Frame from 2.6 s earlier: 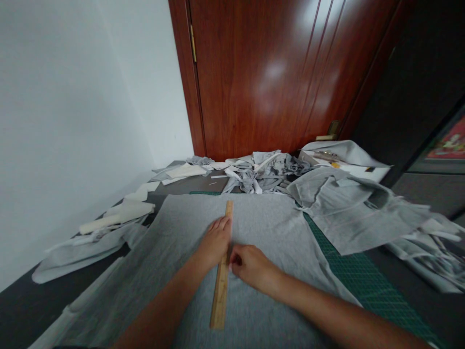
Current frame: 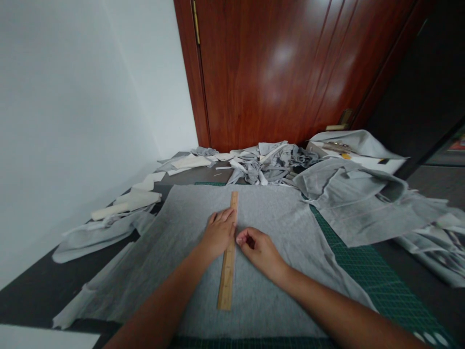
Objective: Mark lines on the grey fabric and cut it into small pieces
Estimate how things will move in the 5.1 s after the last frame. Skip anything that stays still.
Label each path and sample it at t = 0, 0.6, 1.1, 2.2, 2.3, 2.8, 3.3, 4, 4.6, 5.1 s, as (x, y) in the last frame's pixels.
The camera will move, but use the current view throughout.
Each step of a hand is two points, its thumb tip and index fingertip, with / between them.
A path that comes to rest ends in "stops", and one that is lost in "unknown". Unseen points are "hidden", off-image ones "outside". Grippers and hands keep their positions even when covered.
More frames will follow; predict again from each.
wooden ruler: (230, 245) (230, 245) (231, 245) (231, 245) (230, 245) (213, 235) (207, 215) (251, 197) (257, 197) (256, 197)
pink tailor's chalk: (238, 240) (237, 244) (234, 277) (260, 256) (271, 232) (289, 216) (296, 210) (303, 204) stops
left hand: (232, 224)/(237, 213) (232, 227)/(238, 214) (233, 226)/(238, 214) (233, 225)/(238, 213) (236, 226)/(237, 212) (221, 222)/(226, 213) (212, 214)/(214, 214) (252, 201)/(259, 199) (258, 210)/(261, 200) (262, 212)/(259, 203)
right hand: (241, 240)/(237, 243) (240, 244)/(235, 246) (240, 278)/(232, 279) (259, 256)/(257, 257) (270, 230)/(270, 231) (289, 215)/(287, 218) (297, 208)/(293, 210) (306, 203)/(301, 204) (304, 204)/(300, 206) (303, 206)/(300, 208)

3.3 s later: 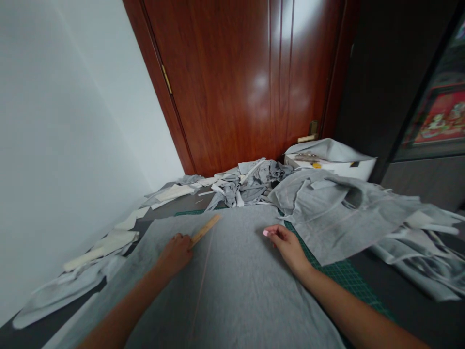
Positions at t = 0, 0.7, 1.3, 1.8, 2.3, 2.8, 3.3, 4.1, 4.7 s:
wooden ruler: (182, 251) (227, 224) (234, 222) (233, 222) (234, 222) stops
pink tailor's chalk: (266, 233) (272, 225) (271, 227) (271, 228) (271, 229) (270, 229) (269, 229) (269, 229) (267, 225)
left hand: (186, 249)/(190, 248) (229, 228)/(237, 224) (235, 237)/(237, 225) (238, 238)/(237, 228) (239, 238)/(239, 227) (239, 236)/(241, 225) (240, 236)/(241, 225) (234, 232)/(232, 223) (236, 233)/(232, 224)
right hand: (266, 231)/(264, 233) (274, 224)/(272, 226) (271, 226)/(271, 228) (272, 228)/(271, 230) (272, 229)/(272, 231) (271, 227)/(271, 230) (270, 228)/(271, 230) (271, 228)/(271, 230) (267, 225)/(267, 226)

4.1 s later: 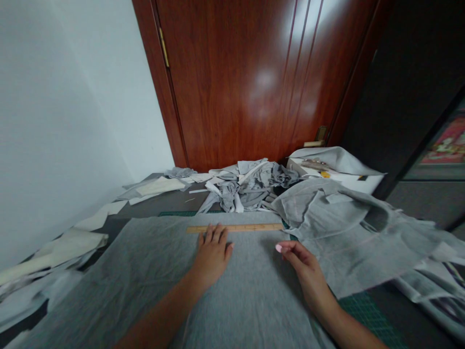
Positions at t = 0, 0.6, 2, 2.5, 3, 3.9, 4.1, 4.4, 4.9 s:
pink tailor's chalk: (278, 247) (275, 242) (211, 225) (240, 223) (266, 222) (274, 226) (276, 227) (272, 278) (271, 279)
left hand: (230, 244)/(229, 231) (233, 246)/(229, 233) (234, 246)/(231, 235) (232, 244)/(231, 232) (232, 244)/(231, 232) (231, 244)/(231, 232) (231, 244)/(231, 232) (231, 244)/(231, 232) (219, 234)/(225, 229)
right hand: (281, 248)/(279, 249) (277, 243)/(274, 242) (213, 226)/(209, 227) (241, 223)/(238, 226) (267, 222)/(265, 226) (284, 215)/(278, 220) (276, 225)/(274, 229) (272, 277)/(272, 283) (273, 278)/(272, 283)

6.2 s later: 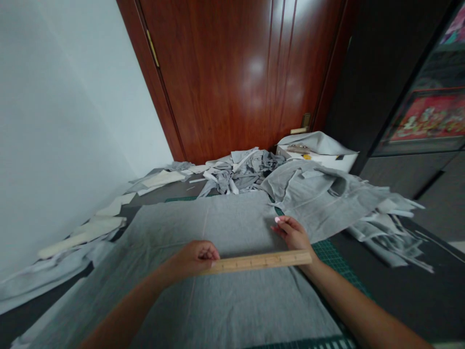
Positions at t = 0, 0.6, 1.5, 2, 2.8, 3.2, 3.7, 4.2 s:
wooden ruler: (246, 263) (248, 303) (245, 304) (247, 303) (241, 306) stops
pink tailor's chalk: (277, 220) (276, 222) (276, 222) (276, 221) (247, 238) (233, 255) (204, 286) (192, 298)
left hand: (217, 266)/(216, 265) (205, 303)/(211, 304) (189, 313)/(193, 306) (190, 316)/(195, 309) (199, 333)/(215, 314) (209, 312)/(223, 303) (182, 336)/(207, 319) (180, 339)/(205, 321)
right hand: (278, 221)/(280, 222) (277, 222)/(278, 223) (276, 223)/(277, 223) (277, 222)/(278, 224) (248, 237)/(245, 236) (232, 257)/(231, 257) (210, 283)/(202, 289) (196, 295)/(189, 302)

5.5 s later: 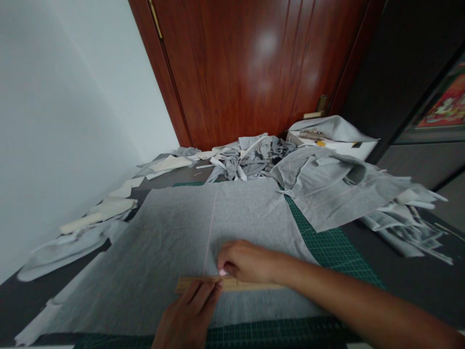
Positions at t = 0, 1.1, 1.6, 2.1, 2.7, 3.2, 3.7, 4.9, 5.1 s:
pink tailor's chalk: (222, 272) (222, 270) (201, 272) (222, 271) (286, 262) (232, 269) (262, 268) (306, 222) (297, 211)
left hand: (198, 305)/(221, 287) (261, 308)/(270, 291) (263, 309)/(271, 290) (262, 312)/(271, 290) (267, 310)/(273, 289) (270, 308)/(274, 289) (270, 308)/(274, 287) (273, 304)/(274, 285) (271, 293)/(275, 275)
right hand: (226, 270)/(222, 279) (227, 264)/(219, 272) (201, 272)/(198, 271) (222, 270)/(218, 275) (287, 259)/(284, 270) (236, 265)/(230, 275) (266, 265)/(259, 274) (313, 222)/(305, 226) (299, 212)/(295, 213)

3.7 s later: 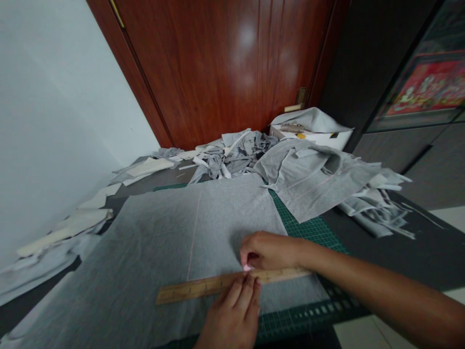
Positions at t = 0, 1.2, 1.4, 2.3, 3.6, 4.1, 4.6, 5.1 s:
wooden ruler: (235, 282) (236, 281) (236, 280) (235, 264) (264, 237) (264, 237) (258, 236) (252, 235)
pink tailor's chalk: (247, 268) (289, 216) (280, 206) (280, 200) (281, 202) (279, 205) stops
large grey fabric sheet: (175, 248) (175, 248) (175, 248) (175, 248) (175, 248) (172, 245) (170, 243) (167, 241)
left hand: (256, 307)/(260, 285) (257, 303)/(259, 283) (255, 293)/(259, 273) (237, 264)/(244, 266) (202, 198)/(206, 190) (167, 204)/(166, 198) unknown
right hand: (251, 264)/(244, 274) (294, 215)/(288, 220) (282, 207)/(279, 208) (283, 201)/(278, 202) (284, 203)/(279, 205) (284, 206)/(279, 208) stops

